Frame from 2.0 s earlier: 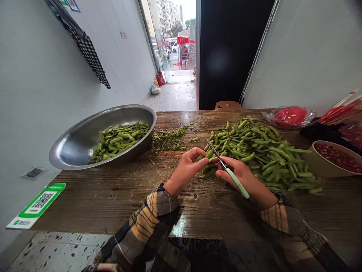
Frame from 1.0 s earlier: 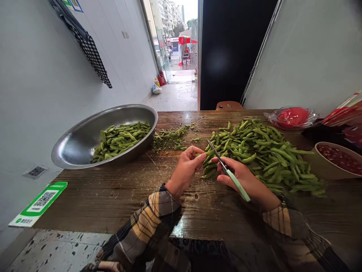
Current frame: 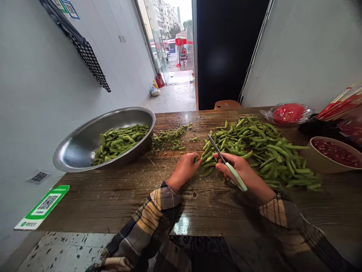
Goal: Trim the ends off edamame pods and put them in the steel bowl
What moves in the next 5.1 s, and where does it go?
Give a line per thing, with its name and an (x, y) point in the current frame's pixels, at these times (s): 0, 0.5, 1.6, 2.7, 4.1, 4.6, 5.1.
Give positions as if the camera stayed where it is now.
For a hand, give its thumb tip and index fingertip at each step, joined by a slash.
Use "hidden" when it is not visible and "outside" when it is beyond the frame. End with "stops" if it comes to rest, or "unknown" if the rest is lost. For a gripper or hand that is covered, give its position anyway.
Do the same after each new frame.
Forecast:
scissors with mint-green handles: (227, 162) (228, 164) (223, 169) stops
handful of green edamame pods: (196, 159) (192, 157) (197, 155) (197, 157) (191, 151) (200, 158) (201, 159)
left hand: (201, 162)/(199, 164) (203, 160)/(201, 163) (207, 158)/(201, 164) (207, 158)/(206, 157) (194, 149)/(192, 149) (205, 154)/(202, 156) (205, 154)/(201, 157)
right hand: (215, 165)/(212, 158) (216, 171)/(213, 158) (212, 174)/(209, 164) (212, 177)/(210, 160) (212, 175)/(210, 160) (212, 170)/(211, 160) (211, 172)/(210, 159)

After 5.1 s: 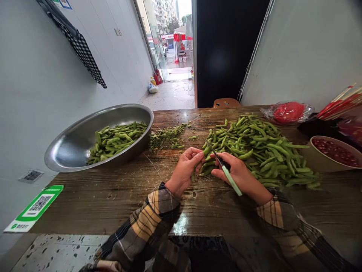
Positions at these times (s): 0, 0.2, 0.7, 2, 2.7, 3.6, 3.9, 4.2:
handful of green edamame pods: (201, 158) (200, 161) (193, 159) (201, 154) (202, 161) (190, 153) (197, 157) (195, 159)
left hand: (205, 153)/(201, 156) (208, 155)/(203, 158) (197, 147)/(194, 151) (208, 152)/(207, 151) (214, 161)/(213, 162) (196, 146)/(192, 148) (204, 151)/(201, 154) (202, 149)/(198, 153)

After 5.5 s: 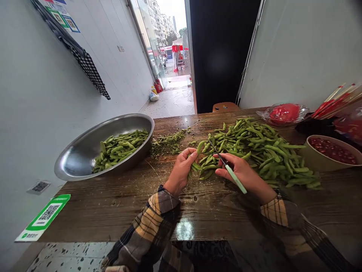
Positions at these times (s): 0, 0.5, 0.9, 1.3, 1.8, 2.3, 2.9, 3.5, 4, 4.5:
scissors with mint-green handles: (227, 166) (222, 170) (222, 173) (223, 175) (224, 170) (223, 169) (223, 169) (219, 169) (227, 157) (242, 149)
handful of green edamame pods: (197, 158) (199, 163) (196, 163) (195, 165) (194, 164) (196, 167) (198, 167) (196, 165) (153, 142) hidden
left hand: (199, 152)/(198, 155) (208, 160)/(207, 161) (206, 164)/(204, 167) (207, 166)/(204, 167) (199, 154)/(197, 154) (201, 155)/(200, 156) (202, 156)/(201, 157) (200, 153)/(198, 155) (163, 137)/(161, 141) unknown
right hand: (215, 170)/(213, 157) (213, 174)/(212, 162) (214, 179)/(211, 168) (215, 182)/(211, 174) (214, 176)/(212, 161) (213, 178)/(212, 160) (213, 175)/(212, 161) (212, 176)/(212, 163) (220, 159)/(221, 149) (232, 148)/(230, 141)

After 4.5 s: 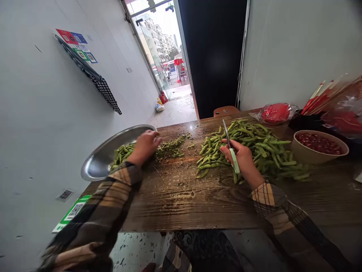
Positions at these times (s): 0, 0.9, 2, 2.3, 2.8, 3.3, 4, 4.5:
scissors with mint-green handles: (231, 148) (230, 147) (225, 154) (201, 190) (206, 164) (203, 169) (207, 169) (205, 171)
small bunch of green edamame pods: hidden (213, 147) (176, 155) (162, 154) (170, 156) (182, 160) (188, 163) (183, 162)
single green edamame pod: hidden hidden (197, 192) (194, 194) (197, 169) stops
right hand: (221, 148)/(221, 142) (222, 147)/(222, 141) (215, 156)/(214, 148) (199, 194)/(193, 179) (206, 169)/(203, 161) (194, 173)/(194, 161) (197, 173)/(197, 164) (199, 181)/(196, 164)

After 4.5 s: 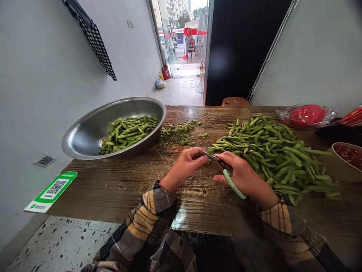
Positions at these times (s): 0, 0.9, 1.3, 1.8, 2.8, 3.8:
scissors with mint-green handles: (223, 168) (224, 170) (227, 165) (223, 166) (228, 161) (222, 167)
left hand: (212, 158)/(212, 159) (210, 160)/(208, 163) (200, 148)/(197, 148) (208, 154)/(203, 153) (207, 164)/(205, 163) (211, 157)/(210, 158)
right hand: (214, 178)/(212, 158) (215, 177)/(213, 167) (216, 168)/(216, 155) (212, 174)/(214, 155) (218, 162)/(219, 153) (214, 173)/(214, 157)

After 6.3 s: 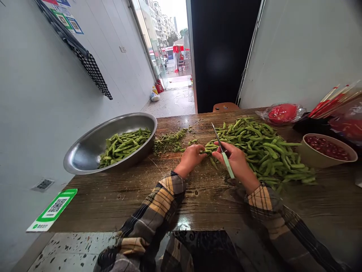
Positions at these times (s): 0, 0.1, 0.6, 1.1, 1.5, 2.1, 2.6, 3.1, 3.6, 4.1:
scissors with mint-green handles: (223, 152) (223, 152) (215, 162) (213, 166) (213, 165) (212, 165) (212, 165) (218, 157) (217, 157) (214, 161)
small bunch of green edamame pods: hidden hidden (194, 151) (196, 156) (186, 150) (189, 152) (185, 158) (186, 153) (187, 150) (191, 156)
left hand: (206, 154)/(205, 153) (205, 154)/(205, 154) (196, 153)/(197, 153) (201, 158)/(201, 160) (190, 152)/(188, 153) (192, 154)/(190, 153) (189, 151)/(187, 152) (199, 158)/(199, 155) (194, 148)/(193, 150) (201, 155)/(200, 153)
right hand: (213, 153)/(214, 145) (213, 153)/(213, 145) (206, 167)/(206, 153) (204, 171)/(202, 159) (204, 169)/(204, 157) (203, 170)/(203, 157) (203, 168)/(203, 157) (208, 158)/(209, 149) (207, 158)/(208, 149) (205, 163)/(203, 155)

